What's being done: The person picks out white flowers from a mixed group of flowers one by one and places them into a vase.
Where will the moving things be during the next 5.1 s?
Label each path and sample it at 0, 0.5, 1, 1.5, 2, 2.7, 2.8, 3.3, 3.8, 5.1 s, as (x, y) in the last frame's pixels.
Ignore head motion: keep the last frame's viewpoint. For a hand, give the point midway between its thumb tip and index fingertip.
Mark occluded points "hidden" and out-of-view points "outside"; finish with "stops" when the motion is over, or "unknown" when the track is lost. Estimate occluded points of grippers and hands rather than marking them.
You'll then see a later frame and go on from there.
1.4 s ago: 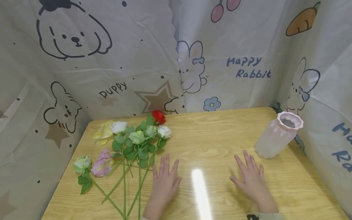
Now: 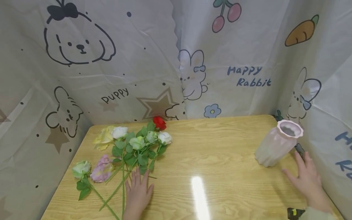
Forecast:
pale pink ribbed vase: (278, 144) (278, 144) (277, 146) (277, 146) (277, 146) (273, 150) (272, 150) (262, 151) (253, 150) (247, 151)
white rose with leafy stem: (164, 138) (164, 138) (164, 138) (165, 139) (165, 137) (167, 123) (168, 121) (175, 111) (186, 97) (233, 33)
left hand: (148, 175) (142, 178) (144, 179) (144, 179) (143, 176) (146, 168) (147, 167) (152, 159) (159, 149) (209, 110)
right hand: (281, 156) (280, 142) (277, 140) (278, 141) (279, 140) (274, 144) (273, 144) (263, 145) (252, 144) (247, 143)

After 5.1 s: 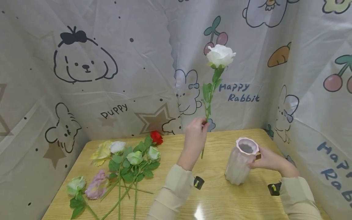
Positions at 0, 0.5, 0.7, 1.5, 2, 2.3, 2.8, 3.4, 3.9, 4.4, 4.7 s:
white rose with leafy stem: (221, 56) (245, 39) (274, 33) (272, 79) (265, 93) (258, 103) (260, 110) stops
left hand: (204, 122) (224, 115) (239, 114) (243, 136) (238, 141) (236, 140) (228, 139) (211, 141) (198, 144) (185, 149) (178, 150)

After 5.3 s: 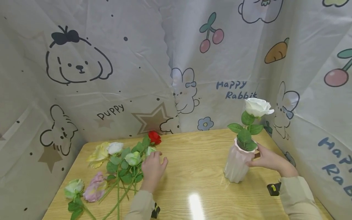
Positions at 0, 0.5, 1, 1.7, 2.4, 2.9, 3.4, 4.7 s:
white rose with broad leaves: (115, 148) (115, 148) (115, 148) (115, 148) (116, 147) (118, 148) (114, 127) (133, 77)
left hand: (160, 155) (149, 159) (133, 165) (115, 179) (115, 188) (118, 190) (116, 173) (140, 133)

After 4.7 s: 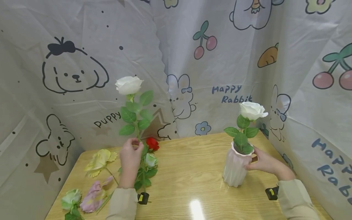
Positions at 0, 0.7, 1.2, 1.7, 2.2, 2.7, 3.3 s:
white rose with broad leaves: (129, 85) (153, 76) (172, 67) (193, 60) (202, 53) (199, 41) (162, 29)
left hand: (138, 140) (157, 134) (172, 129) (186, 124) (197, 122) (206, 116) (207, 106)

